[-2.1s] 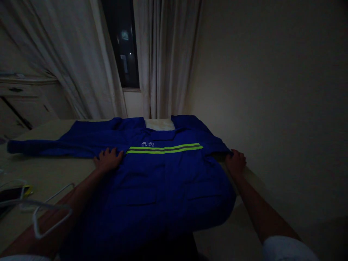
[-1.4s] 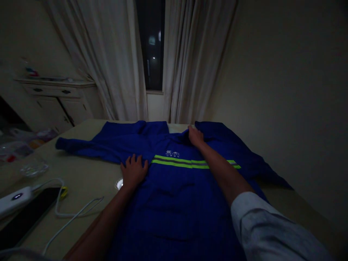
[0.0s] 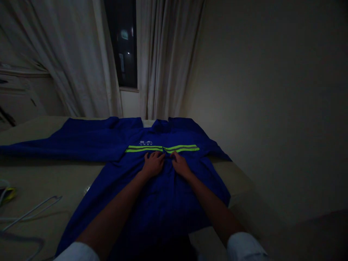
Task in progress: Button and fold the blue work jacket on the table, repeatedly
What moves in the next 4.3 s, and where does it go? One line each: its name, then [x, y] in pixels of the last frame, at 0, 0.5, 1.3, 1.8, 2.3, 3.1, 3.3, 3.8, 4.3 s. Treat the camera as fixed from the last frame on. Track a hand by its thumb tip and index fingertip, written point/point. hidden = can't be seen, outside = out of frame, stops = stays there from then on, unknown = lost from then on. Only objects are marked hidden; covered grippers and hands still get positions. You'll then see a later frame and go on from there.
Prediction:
left hand: [163, 160]/[166, 156] [159, 162]/[166, 157] [163, 161]/[164, 161] [162, 161]/[165, 159] [158, 162]/[164, 160] [158, 163]/[162, 162] stops
right hand: [173, 161]/[169, 157] [168, 160]/[167, 160] [169, 158]/[167, 157] [168, 159]/[167, 158] [167, 160]/[166, 159] [167, 162]/[165, 162] stops

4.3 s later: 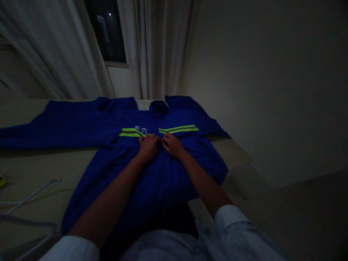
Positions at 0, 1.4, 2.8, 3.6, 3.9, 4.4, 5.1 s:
left hand: [156, 143]/[160, 143] [161, 142]/[162, 137] [160, 139]/[165, 124] [162, 142]/[163, 140] [160, 142]/[162, 141] [157, 141]/[162, 140] [162, 154]/[167, 154]
right hand: [163, 143]/[160, 143] [165, 140]/[165, 139] [166, 140]/[166, 139] [166, 140]/[165, 139] [166, 142]/[165, 141] [168, 138]/[167, 137] [168, 157]/[168, 159]

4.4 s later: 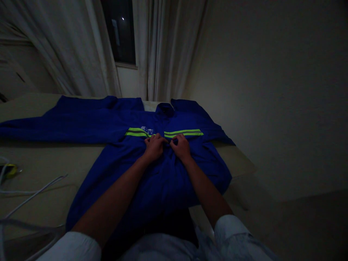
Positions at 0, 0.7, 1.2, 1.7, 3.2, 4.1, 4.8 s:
left hand: [161, 143]/[167, 142] [166, 156]/[170, 156] [168, 160]/[168, 160] [169, 158]/[169, 161] [169, 162]/[168, 163] [171, 159]/[184, 150] [172, 160]/[185, 154]
right hand: [173, 141]/[172, 139] [172, 159]/[171, 161] [174, 160]/[171, 159] [174, 159]/[173, 160] stops

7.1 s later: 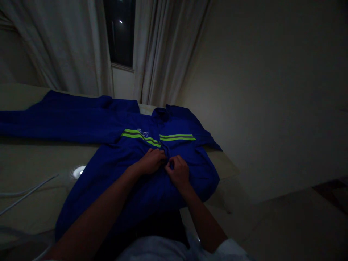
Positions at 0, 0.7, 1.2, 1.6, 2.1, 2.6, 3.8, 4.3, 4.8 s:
blue work jacket with neon stripes: [157, 156] [157, 156] [157, 157] [158, 157] [157, 157] [157, 158] [159, 157] [162, 158] [164, 159]
left hand: [162, 161]/[163, 164] [162, 160]/[164, 163] [163, 163]/[163, 163] [163, 163]/[163, 162] [161, 160]/[164, 161] [161, 160]/[165, 162] [167, 166]/[181, 159] [164, 201]/[175, 185] [164, 193]/[168, 186]
right hand: [170, 163]/[169, 163] [170, 161]/[168, 160] [168, 163]/[167, 162] [169, 163]/[167, 162] [169, 161]/[169, 161] [168, 161]/[168, 161] [164, 188]/[171, 189] [173, 187]/[173, 189] [170, 191]/[170, 190]

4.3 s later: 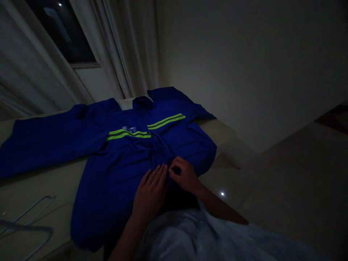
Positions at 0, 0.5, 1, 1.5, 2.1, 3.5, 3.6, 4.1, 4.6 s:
left hand: [165, 184]/[171, 168] [163, 177]/[166, 170] [161, 179]/[171, 167] [164, 180]/[171, 167] [164, 178]/[166, 168] [158, 181]/[160, 175] [157, 181]/[161, 176] [159, 180]/[161, 178] [159, 182]/[162, 179]
right hand: [171, 170]/[171, 171] [169, 174]/[169, 173] [169, 172]/[169, 172] [169, 172]/[169, 172] [169, 175]/[169, 173] stops

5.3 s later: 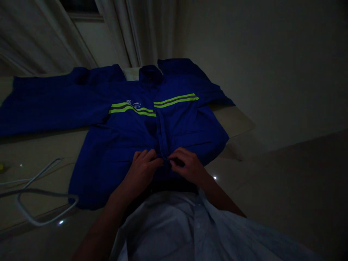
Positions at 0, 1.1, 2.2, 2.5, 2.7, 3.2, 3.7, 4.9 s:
blue work jacket with neon stripes: [156, 128] [156, 128] [157, 116] [155, 113] [154, 111] [155, 115] [153, 109] [153, 123]
left hand: [155, 163]/[162, 165] [161, 163]/[165, 164] [162, 98]/[157, 92] [160, 98]/[157, 95] [150, 68]/[140, 59] [146, 74]/[140, 75] [150, 72]/[149, 71] [151, 154]/[155, 140]
right hand: [171, 162]/[167, 160] [168, 160]/[167, 158] [160, 124]/[158, 111] [160, 115]/[156, 102] [161, 120]/[156, 106] [161, 119]/[157, 109] [160, 113]/[157, 104] [160, 173]/[162, 161]

